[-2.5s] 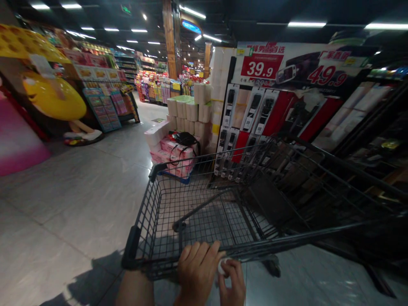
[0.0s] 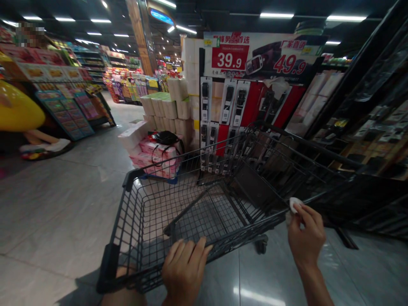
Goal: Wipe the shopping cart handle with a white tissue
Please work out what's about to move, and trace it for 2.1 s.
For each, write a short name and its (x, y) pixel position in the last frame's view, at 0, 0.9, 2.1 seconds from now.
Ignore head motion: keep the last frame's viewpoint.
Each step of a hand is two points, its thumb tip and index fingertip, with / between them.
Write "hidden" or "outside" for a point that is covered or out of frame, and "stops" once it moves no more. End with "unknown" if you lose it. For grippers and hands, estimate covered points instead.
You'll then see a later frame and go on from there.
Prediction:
white tissue: (295, 204) (277, 189) (251, 219)
left hand: (207, 246)/(205, 241) (218, 234)/(216, 229) (210, 272)/(214, 251)
right hand: (298, 213)/(294, 204) (278, 195)/(271, 189) (257, 231)/(247, 222)

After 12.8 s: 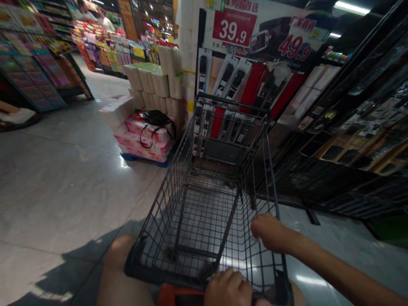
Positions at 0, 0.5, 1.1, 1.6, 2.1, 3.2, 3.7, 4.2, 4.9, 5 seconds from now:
black wire shopping cart: hidden (214, 200) (216, 186) (216, 181) (222, 187) (221, 185) (216, 184) stops
white tissue: (258, 241) (244, 237) (187, 174) (175, 179) (180, 184) (183, 199) hidden hidden hidden hidden
right hand: (262, 233)/(255, 236) (253, 224)/(242, 228) (192, 173)/(194, 169) (174, 182)/(176, 179) (180, 188)/(180, 186) (182, 201)/(183, 200) (179, 208)/(183, 209) (178, 209)/(182, 210) (177, 222)/(181, 220) (177, 224)/(181, 221)

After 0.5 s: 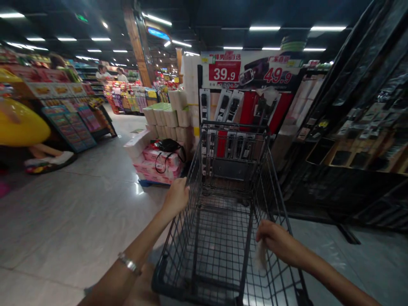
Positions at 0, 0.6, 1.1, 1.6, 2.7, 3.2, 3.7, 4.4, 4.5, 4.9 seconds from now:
black wire shopping cart: (226, 217) (227, 203) (226, 198) (233, 203) (232, 201) (226, 200) stops
white tissue: (260, 253) (200, 193) (189, 199) (194, 203) (198, 218) hidden hidden hidden hidden hidden
left hand: (188, 187)/(191, 183) (183, 187)/(184, 175) (183, 188)/(176, 175) (189, 192)/(190, 185) (192, 198)/(192, 189) stops
right hand: (268, 239)/(257, 244) (204, 192)/(206, 188) (189, 203)/(191, 199) (195, 208)/(195, 206) (198, 221)/(198, 219) (195, 228)/(199, 229) (195, 229)/(198, 230) (195, 243)/(198, 240) (195, 245)/(198, 242) (194, 245)/(197, 246)

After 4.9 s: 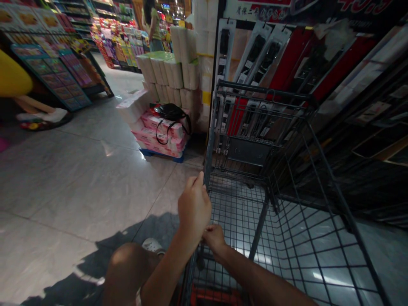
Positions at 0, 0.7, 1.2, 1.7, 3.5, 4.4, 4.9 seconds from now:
white tissue: hidden (203, 236) (202, 236) (207, 220) hidden (207, 189) (205, 198)
right hand: (197, 234)/(201, 235) (199, 229)/(205, 229) (201, 238)/(205, 238) (202, 220)/(205, 225) unknown

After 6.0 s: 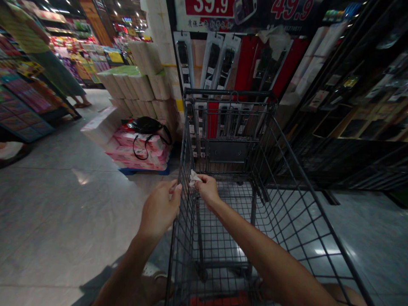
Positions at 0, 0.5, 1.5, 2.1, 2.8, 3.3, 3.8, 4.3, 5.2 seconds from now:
black wire shopping cart: (229, 200) (228, 195) (228, 196) (231, 196) (231, 196) (228, 191) (228, 190) (231, 194) (230, 188)
white tissue: (194, 178) (190, 188) (200, 198) (193, 185) (193, 165) (192, 179) (196, 193) (203, 188) (196, 180)
left hand: (180, 185)/(181, 182) (180, 171)/(178, 178) (183, 172)/(183, 177) (184, 172)/(184, 178) (184, 172)/(185, 178) (184, 172)/(185, 179) (185, 171)/(186, 179) (188, 169)/(190, 174) (189, 171)/(191, 173)
right hand: (194, 184)/(189, 179) (188, 198)/(177, 193) (200, 201)/(202, 201) (190, 189)/(191, 188) (192, 167)/(188, 166) (193, 185)/(186, 180) (197, 201)/(190, 202) (204, 193)/(202, 185) (198, 188)/(190, 186)

